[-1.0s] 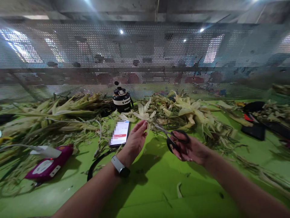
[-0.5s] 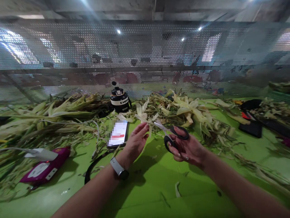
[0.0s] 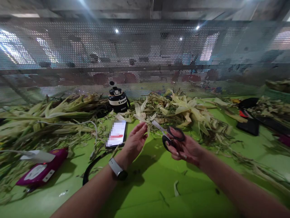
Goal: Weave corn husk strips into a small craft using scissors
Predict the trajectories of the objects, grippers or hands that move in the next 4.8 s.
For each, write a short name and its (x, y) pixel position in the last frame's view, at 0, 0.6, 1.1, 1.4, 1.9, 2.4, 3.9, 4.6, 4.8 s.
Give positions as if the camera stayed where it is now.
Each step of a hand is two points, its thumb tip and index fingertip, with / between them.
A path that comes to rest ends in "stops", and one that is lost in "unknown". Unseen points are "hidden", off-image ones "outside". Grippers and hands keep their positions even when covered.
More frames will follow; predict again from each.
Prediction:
black-handled scissors: (166, 133) (166, 135) (164, 135) (165, 134) (165, 134) (165, 133) (164, 136) (167, 132) (162, 138)
right hand: (171, 130)/(168, 143) (166, 131)/(169, 142) (168, 131)/(166, 146) (168, 131)/(166, 145) (168, 132)/(165, 146) (164, 132)/(168, 143) (160, 137)/(167, 143) (162, 133)/(169, 139) (160, 142)/(165, 147)

